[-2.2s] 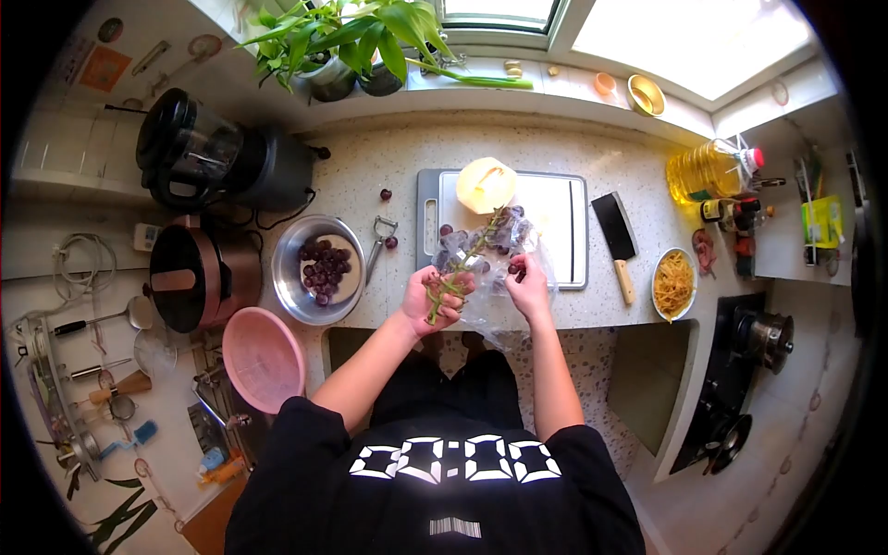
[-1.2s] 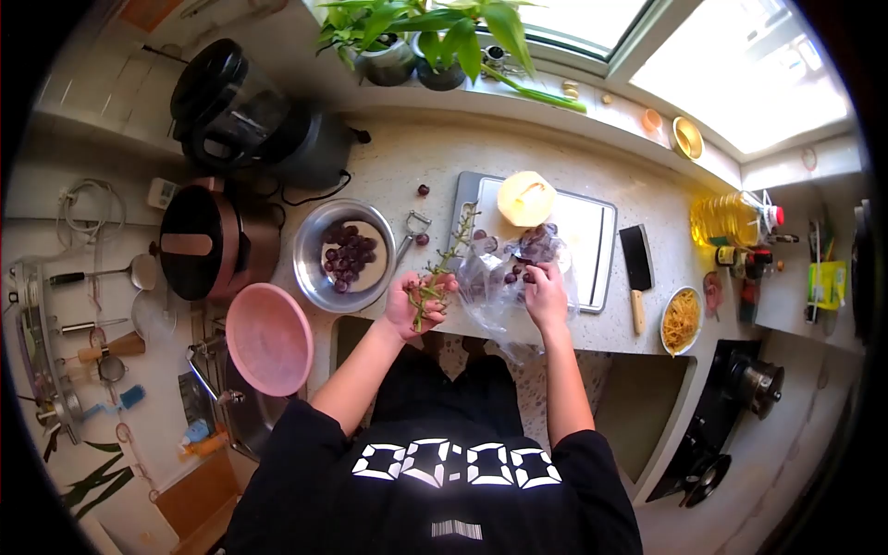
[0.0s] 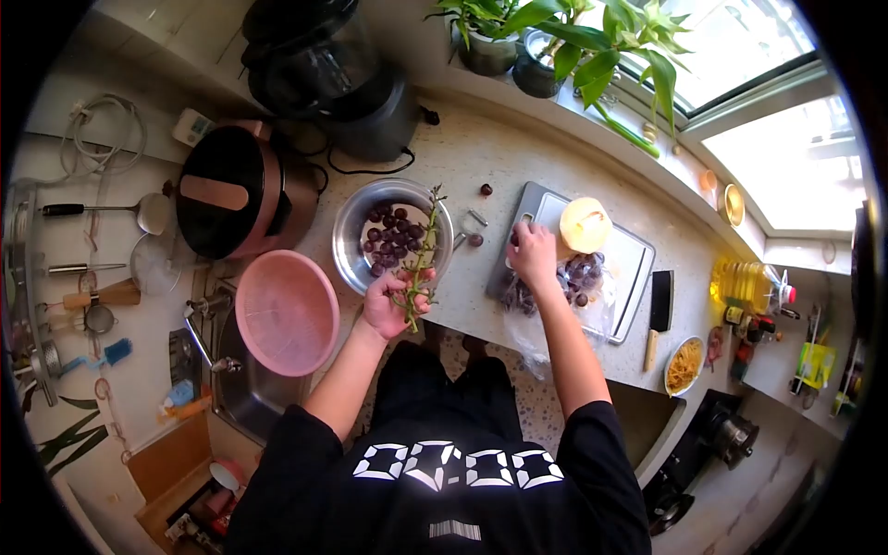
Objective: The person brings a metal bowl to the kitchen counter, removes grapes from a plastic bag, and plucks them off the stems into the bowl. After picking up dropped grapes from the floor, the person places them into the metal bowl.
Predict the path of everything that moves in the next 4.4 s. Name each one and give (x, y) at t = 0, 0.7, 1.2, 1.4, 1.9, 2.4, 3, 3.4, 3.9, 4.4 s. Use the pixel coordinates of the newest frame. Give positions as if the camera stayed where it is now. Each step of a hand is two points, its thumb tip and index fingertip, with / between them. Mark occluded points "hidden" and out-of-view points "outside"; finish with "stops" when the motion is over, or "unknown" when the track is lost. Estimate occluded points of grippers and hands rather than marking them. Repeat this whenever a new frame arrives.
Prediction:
green grape stem: (422, 259) (368, 269) (368, 268) (360, 267) (346, 271) (345, 268) (461, 287) (567, 403) (558, 508) (493, 539)
dark purple grape: (475, 239) (466, 246) (472, 259) (460, 232) (401, 260) hidden hidden hidden hidden hidden
dark purple grape: (486, 189) (486, 189) (486, 189) (486, 189) (488, 179) (415, 232) (469, 309) (540, 407) (540, 502) hidden
left hand: (396, 280)/(426, 266) (351, 294)/(373, 276) (350, 291)/(372, 275) (343, 289)/(365, 274) (329, 292)/(355, 276) (327, 289)/(353, 275) (439, 303)/(446, 294) (538, 409)/(541, 407) (544, 507)/(542, 501) (495, 537)/(490, 529)
right hand: (513, 243)/(518, 234) (467, 251)/(464, 237) (461, 268)/(459, 254) (453, 243)/(458, 226) (474, 196)/(468, 178) (404, 240)/(404, 217) (466, 319)/(474, 303) (547, 427)/(566, 420) (545, 517)/(555, 516) (489, 541)/(493, 545)

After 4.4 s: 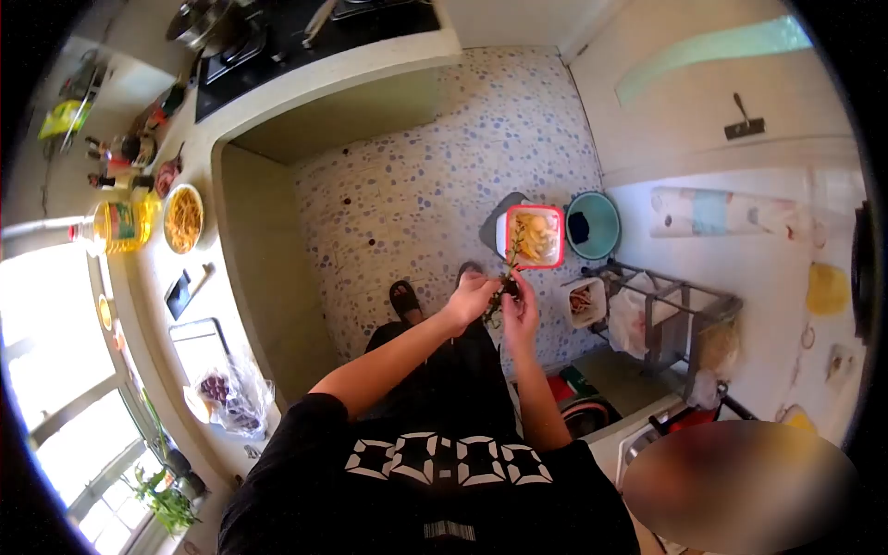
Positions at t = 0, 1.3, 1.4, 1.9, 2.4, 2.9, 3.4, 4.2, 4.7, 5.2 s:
dark purple grape: (370, 241) (370, 241) (370, 241) (370, 241) (370, 241) (370, 241) (373, 242) (394, 244) (385, 240) (392, 232)
dark purple grape: hidden hidden (346, 378) (346, 378) (346, 378) (346, 378) (349, 379) (355, 373) (342, 326) (332, 317)
left hand: (495, 283)/(497, 282) (383, 363)/(381, 361) (384, 374)/(381, 374) (379, 397)/(376, 401) (369, 381)/(360, 387) (360, 369)/(351, 377) (358, 368)/(346, 372) (359, 368)/(353, 372) (345, 326)/(331, 320) (334, 315)/(322, 317)
right hand: (500, 297)/(516, 272) (467, 254)/(462, 244) (446, 260)/(443, 250) (396, 267)/(389, 257) (379, 250)/(372, 243) (380, 243)/(367, 242) (381, 247)/(369, 248) (395, 247)/(390, 248) (387, 245)/(378, 243) (391, 239)/(386, 234)

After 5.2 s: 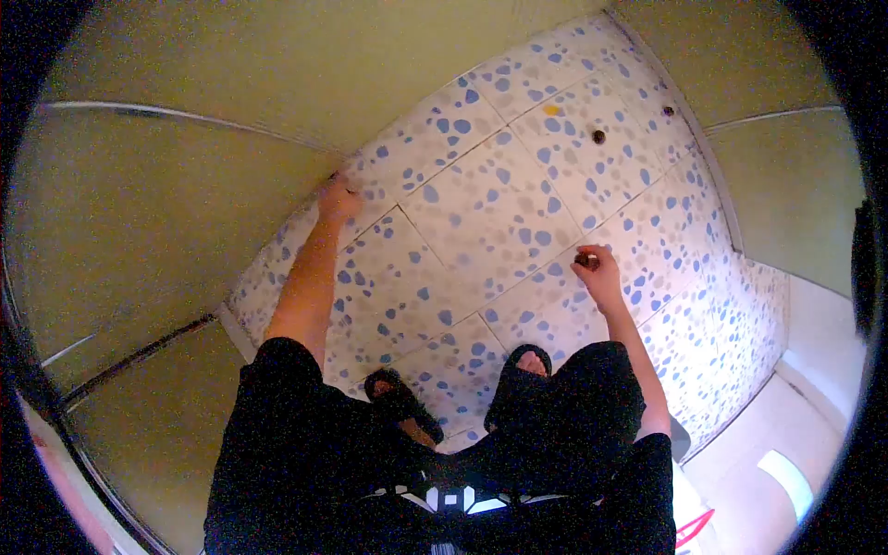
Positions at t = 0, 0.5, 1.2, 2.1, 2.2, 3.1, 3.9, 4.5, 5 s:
dark purple grape: (583, 259) (575, 244) (595, 224) hidden hidden hidden hidden hidden hidden
dark purple grape: (667, 111) (667, 111) (667, 111) (667, 111) (667, 111) (664, 112) (701, 186) hidden hidden
dark purple grape: (348, 191) (425, 193) (575, 221) hidden hidden hidden hidden hidden hidden
left hand: (354, 193)/(340, 171) (429, 196)/(424, 171) (579, 202)/(593, 196) (557, 107)/(580, 122) (552, 108)/(573, 121) (584, 119)/(589, 125) (663, 155)/(675, 167) unknown
right hand: (574, 267)/(579, 251) (571, 258)/(580, 236) (586, 237)/(599, 205) (595, 152)/(597, 134) (597, 149)/(600, 135) (649, 122)/(663, 106) (688, 205)/(696, 187) unknown

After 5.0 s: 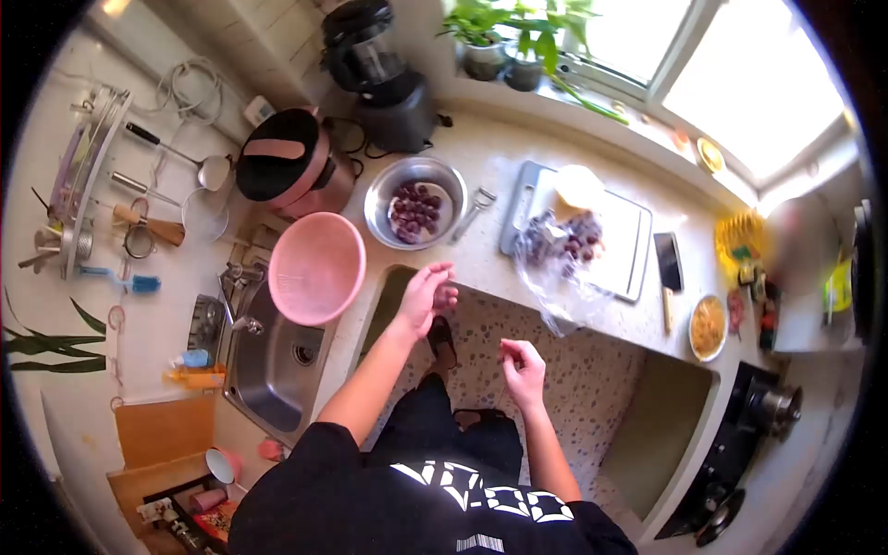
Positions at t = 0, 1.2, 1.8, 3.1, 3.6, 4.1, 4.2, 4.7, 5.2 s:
clear plastic bag of grapes: (561, 264) (565, 251) (574, 238) (557, 241) (561, 238) (563, 236) (561, 237) (555, 251) (549, 249)
left hand: (442, 273)/(449, 265) (524, 231)/(520, 218) (525, 188)/(533, 173) (507, 212)/(504, 204) (497, 230)/(493, 219) (517, 202)/(511, 189) (533, 194)/(532, 178) (550, 259)/(550, 255) (520, 264)/(517, 256)
right hand: (506, 353)/(503, 344) (591, 251)/(586, 244) (610, 226)/(615, 202) (546, 203)/(545, 197) (429, 203)/(420, 199) (583, 236)/(579, 235) (593, 252)/(588, 246) (564, 265)/(577, 246) (561, 262)/(573, 247)

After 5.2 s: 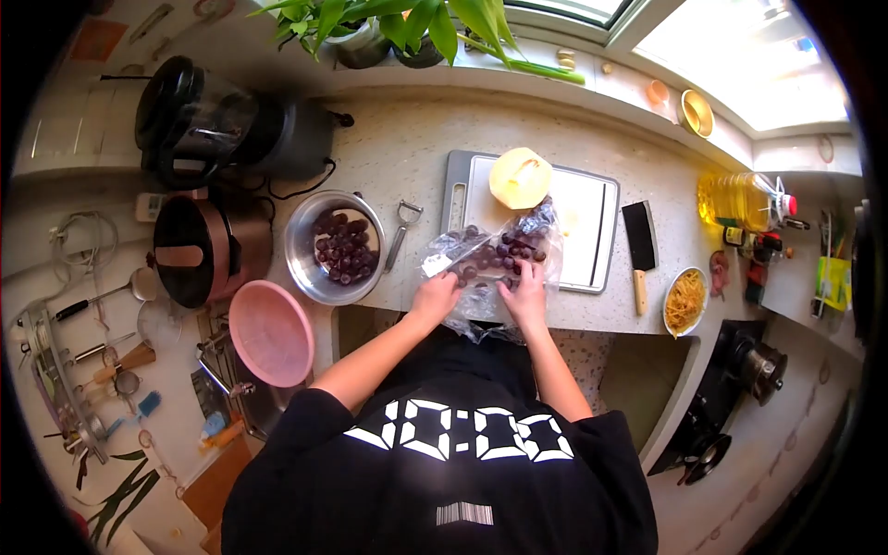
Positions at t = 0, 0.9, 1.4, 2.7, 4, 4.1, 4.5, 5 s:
metal bowl: (336, 248) (336, 248) (336, 248) (336, 248) (344, 338) (338, 360) (316, 424) (295, 445)
left hand: (461, 292)/(456, 283) (462, 300)/(463, 287) (466, 294)/(465, 279) (335, 304)/(343, 307) (353, 399)/(344, 383) (354, 417)/(345, 401) (338, 467)/(332, 457) (316, 482)/(310, 474)
right hand: (507, 281)/(519, 261) (482, 297)/(484, 285) (477, 296)/(477, 279) (422, 254)/(421, 235) (381, 330)/(373, 307) (365, 348)/(353, 329) (316, 413)/(306, 402) (290, 453)/(282, 450)

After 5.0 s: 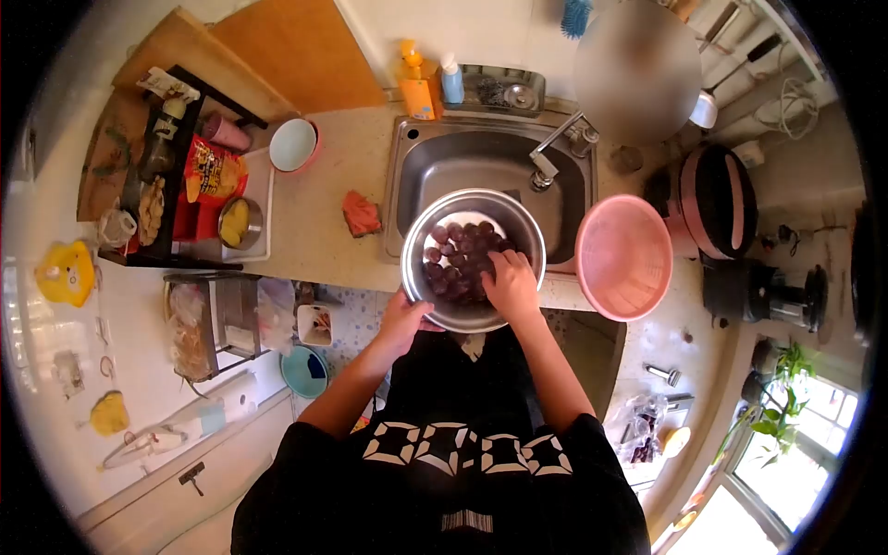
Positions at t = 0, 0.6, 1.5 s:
metal bowl: (473, 259) (419, 284) (285, 449)
left hand: (429, 305)/(427, 284) (401, 344)/(391, 325) (298, 481)/(295, 474)
right hand: (489, 271)/(492, 256) (444, 285)/(442, 270) (278, 372)/(277, 358)

